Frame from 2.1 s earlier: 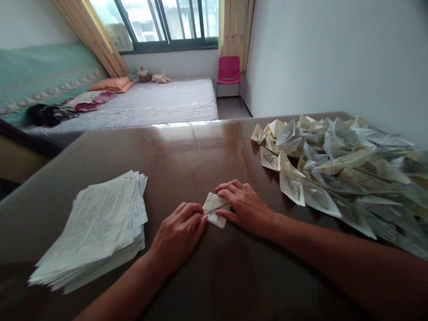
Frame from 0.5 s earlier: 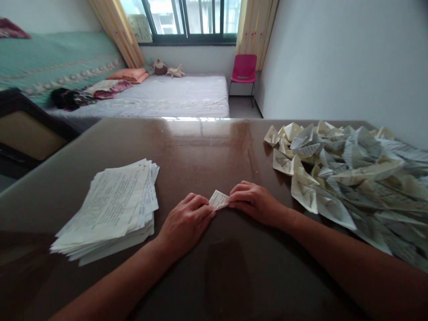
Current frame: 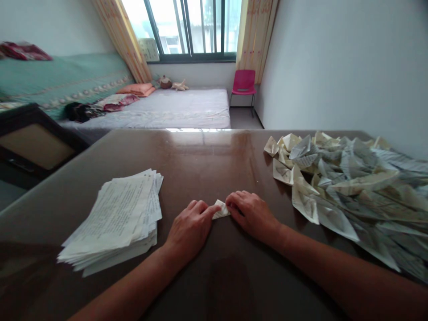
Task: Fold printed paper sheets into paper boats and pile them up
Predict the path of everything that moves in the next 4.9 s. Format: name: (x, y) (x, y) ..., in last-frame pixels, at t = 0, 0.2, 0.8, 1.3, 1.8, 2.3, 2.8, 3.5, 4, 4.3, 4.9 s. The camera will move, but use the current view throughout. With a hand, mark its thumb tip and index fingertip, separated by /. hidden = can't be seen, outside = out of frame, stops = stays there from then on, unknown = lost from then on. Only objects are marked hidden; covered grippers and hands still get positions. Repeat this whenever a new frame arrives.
printed paper folded into a boat: (221, 210) (219, 209) (218, 209) (219, 210) (220, 210) (220, 211) (219, 213) (220, 228) (219, 227) (218, 223) (219, 221)
left hand: (211, 215)/(220, 207) (209, 219)/(219, 210) (209, 232)/(219, 213) (204, 233)/(213, 217) (210, 224)/(212, 213) (207, 219)/(216, 202) (210, 221)/(217, 201) (215, 223)/(222, 204) (220, 224)/(226, 207) (218, 227)/(229, 206) (214, 227)/(222, 197)
right hand: (229, 206)/(229, 207) (228, 208)/(228, 209) (230, 227)/(222, 214) (240, 226)/(230, 214) (237, 221)/(233, 217) (236, 210)/(233, 210) (231, 213)/(224, 210) (222, 233)/(211, 220) (221, 231)/(211, 220) (225, 236)/(214, 221) (227, 225)/(212, 206)

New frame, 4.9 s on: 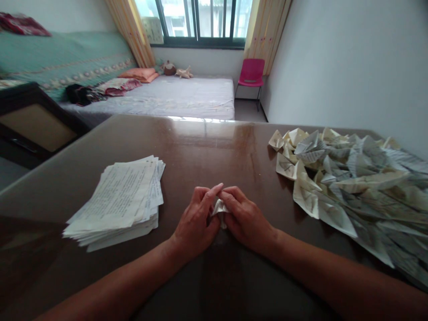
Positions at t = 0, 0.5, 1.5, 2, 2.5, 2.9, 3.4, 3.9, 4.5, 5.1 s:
printed paper folded into a boat: (220, 210) (221, 209) (222, 211) (223, 213) (224, 213) (224, 206) (224, 210) (224, 214) (222, 185) (220, 195)
left hand: (214, 215)/(224, 187) (210, 212)/(216, 206) (223, 217)/(220, 197) (220, 224)/(222, 195) (221, 214)/(221, 217) (218, 206)/(220, 205) (218, 204)/(220, 206) (215, 207)/(214, 213) (200, 189)/(198, 191) (214, 207)/(215, 194)
right hand: (228, 214)/(214, 195) (233, 210)/(225, 205) (225, 216)/(226, 202) (227, 220)/(222, 203) (226, 207)/(229, 212) (227, 212)/(233, 218) (227, 204)/(229, 210) (227, 206)/(230, 212) (244, 181)/(244, 183) (235, 196)/(236, 193)

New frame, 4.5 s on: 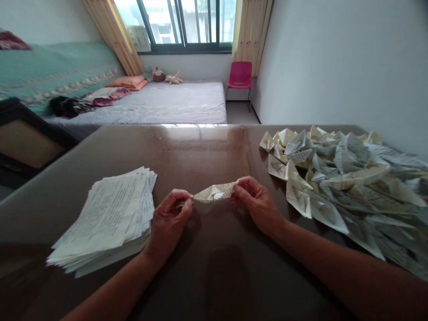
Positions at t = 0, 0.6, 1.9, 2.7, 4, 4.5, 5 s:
printed paper folded into a boat: (214, 193) (213, 204) (219, 213) (223, 210) (222, 213) (217, 210) (223, 211)
left hand: (192, 200)/(190, 201) (208, 217)/(207, 203) (208, 223)/(216, 215) (212, 218)/(214, 216) (209, 218)/(211, 220) (204, 220)/(208, 222) (212, 214)/(208, 215)
right hand: (235, 188)/(236, 189) (228, 204)/(228, 200) (225, 209)/(221, 197) (223, 222)/(217, 208) (228, 223)/(231, 215) (227, 214)/(232, 215) (229, 218)/(231, 202)

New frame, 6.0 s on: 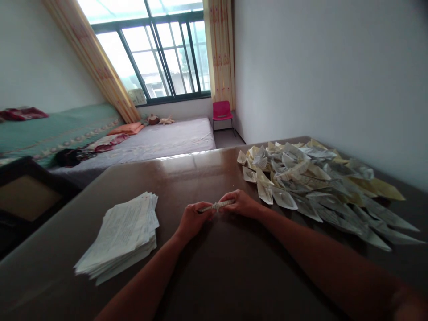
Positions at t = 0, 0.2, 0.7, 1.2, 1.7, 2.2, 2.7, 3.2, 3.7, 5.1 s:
printed paper folded into a boat: (217, 207) (217, 208) (217, 208) (216, 204) (217, 205) (219, 208) (219, 210) (218, 210) (223, 195) hidden
left hand: (215, 211)/(215, 212) (216, 210)/(215, 212) (216, 211)/(216, 212) (210, 209)/(210, 207) (206, 212)/(206, 202) (209, 210)/(212, 212) (211, 211)/(212, 211) (211, 213)/(212, 212) (210, 206)/(208, 194) (154, 219)/(159, 207)
right hand: (222, 212)/(220, 208) (220, 211)/(221, 211) (218, 211)/(220, 212) (225, 207)/(226, 210) (232, 204)/(233, 201) (229, 203)/(227, 203) (229, 206)/(227, 206) (222, 211)/(222, 210) (224, 201)/(226, 200) unknown

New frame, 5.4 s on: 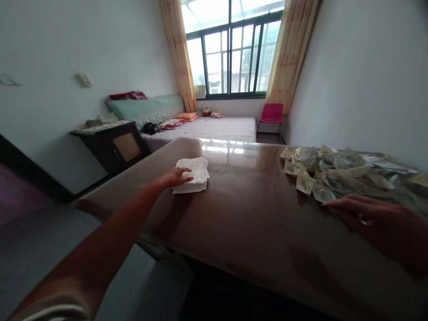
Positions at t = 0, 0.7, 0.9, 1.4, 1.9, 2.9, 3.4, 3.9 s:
printed white paper sheet: (192, 170) (190, 170) (189, 169) (184, 171) (185, 171) (258, 187) (258, 182) (258, 182)
left hand: (194, 179)/(190, 174) (190, 176)/(187, 176) (188, 180)/(187, 179) (186, 180)/(188, 178) (180, 164)/(182, 166) (247, 193)/(246, 195) (246, 183)/(249, 176) (245, 184)/(249, 183)
right hand: (320, 216)/(308, 212) (219, 203)/(217, 205) (205, 186)/(202, 187) (193, 178)/(184, 179) (196, 165)/(198, 168) (273, 193)/(273, 195) (269, 186)/(268, 180) (269, 186)/(269, 187)

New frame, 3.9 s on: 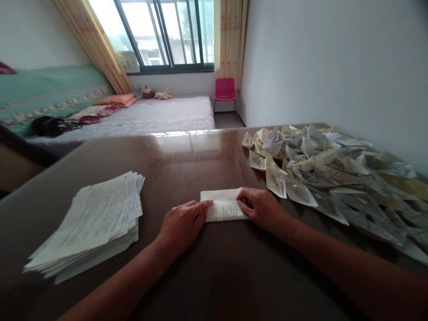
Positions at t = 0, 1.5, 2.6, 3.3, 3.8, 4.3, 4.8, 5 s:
printed white paper sheet: (224, 205) (224, 206) (225, 220) (230, 222) stops
left hand: (205, 211)/(212, 204) (210, 228)/(214, 219) (214, 246)/(222, 238) (203, 250)/(218, 246) (199, 245)/(216, 240) (221, 262)/(233, 236) (218, 258)/(232, 237) (214, 255)/(225, 239)
right hand: (240, 203)/(239, 205) (248, 223)/(244, 219) (237, 248)/(238, 246) (239, 218)/(248, 220) (241, 215)/(246, 217) (241, 215)/(244, 215) (247, 245)/(237, 235) (257, 245)/(251, 239)

